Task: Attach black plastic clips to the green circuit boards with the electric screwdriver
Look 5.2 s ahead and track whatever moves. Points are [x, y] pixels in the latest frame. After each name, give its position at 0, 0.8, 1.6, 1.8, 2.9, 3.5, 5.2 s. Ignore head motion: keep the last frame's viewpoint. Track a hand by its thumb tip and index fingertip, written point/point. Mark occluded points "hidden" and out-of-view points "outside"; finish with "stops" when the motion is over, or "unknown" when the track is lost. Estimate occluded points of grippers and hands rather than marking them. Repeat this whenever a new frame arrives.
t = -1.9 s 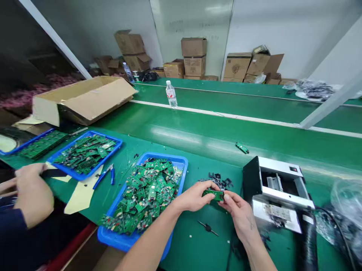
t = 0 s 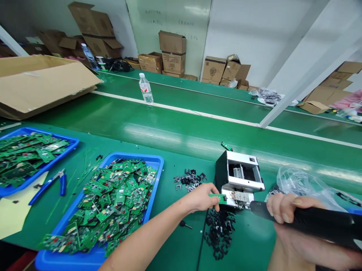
black electric screwdriver: [317, 222] [296, 220] [273, 196] [270, 196] [296, 219] [291, 216] [308, 216]
green circuit board: [218, 199] [220, 200] [220, 200] [220, 200] [220, 201] [221, 201] [210, 199]
black plastic clip: [224, 199] [226, 200] [226, 200] [226, 200] [226, 201] [226, 201] [218, 203]
left hand: [222, 202]/[218, 198] [220, 203]/[220, 200] [222, 203]/[220, 201] [221, 202]/[220, 200] [220, 203]/[220, 202] [220, 203]/[220, 201] [213, 201]/[212, 200]
right hand: outside/[296, 207] [340, 241]/[290, 205] [340, 227]/[254, 189] [334, 228]/[250, 190] outside/[271, 204] [354, 257]/[274, 204] outside/[299, 196]

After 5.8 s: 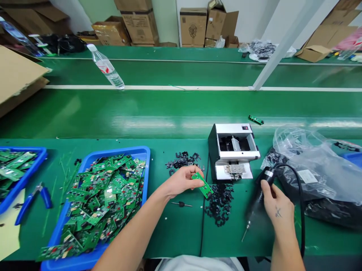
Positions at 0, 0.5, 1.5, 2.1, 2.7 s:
green circuit board: [203, 185] [197, 182] [215, 206] stops
left hand: [206, 183]/[203, 180] [206, 177]/[203, 183] [222, 208]/[221, 206] [222, 211]/[224, 210] [223, 210]/[221, 210]
right hand: [261, 182]/[264, 191] [239, 212]/[237, 211] [229, 211]/[227, 213] [229, 215]/[227, 218] [229, 215]/[226, 217]

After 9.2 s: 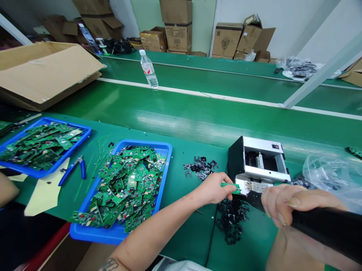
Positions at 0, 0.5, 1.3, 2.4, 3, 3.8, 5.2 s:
black electric screwdriver: [314, 218] [311, 227] [279, 211] [278, 220] stops
green circuit board: [231, 188] [216, 142] [213, 139] stops
green circuit board: hidden hidden hidden [165, 170] [200, 180] [207, 195] [206, 201]
black plastic clip: hidden hidden hidden [207, 187] [212, 198] [216, 199] [216, 205]
left hand: [237, 188]/[235, 190] [214, 146]/[214, 143] [151, 179]/[150, 176] [170, 172]/[175, 164] [206, 182]/[207, 182] [210, 196]/[208, 191] [208, 201]/[209, 200]
right hand: [347, 230]/[295, 211] [330, 217]/[307, 209] [268, 207]/[268, 198] [209, 190]/[204, 186] [216, 196]/[210, 197] [217, 197]/[213, 198] [219, 199]/[212, 201]

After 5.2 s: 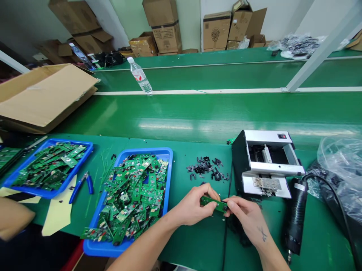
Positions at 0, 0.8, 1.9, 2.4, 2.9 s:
black electric screwdriver: [296, 217] [296, 217] outside hidden hidden
green circuit board: [214, 204] [232, 186] [240, 184] stops
black plastic clip: [225, 206] [242, 187] [248, 185] stops
left hand: [216, 204]/[217, 203] [233, 187]/[236, 185] [240, 184]/[237, 185] stops
right hand: [228, 201]/[221, 203] [296, 202]/[304, 199] outside/[327, 193] unknown

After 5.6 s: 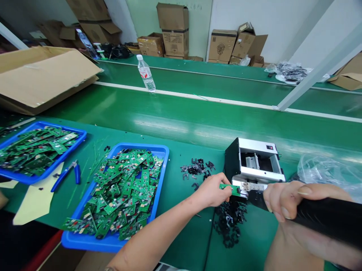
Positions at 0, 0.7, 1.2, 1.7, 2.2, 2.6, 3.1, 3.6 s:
black electric screwdriver: [314, 212] [307, 208] [295, 211] [290, 212] [286, 213] stops
green circuit board: [231, 189] [231, 190] [230, 191] [218, 200] [214, 201] [218, 203] [225, 221] [225, 227]
left hand: [230, 190]/[229, 190] [230, 190]/[229, 190] [230, 191]/[228, 190] [224, 202]/[219, 198] [223, 204]/[217, 198] [225, 211]/[221, 213] [229, 225]/[235, 226] [226, 230]/[233, 227]
right hand: [349, 226]/[310, 198] [314, 210]/[288, 197] unknown

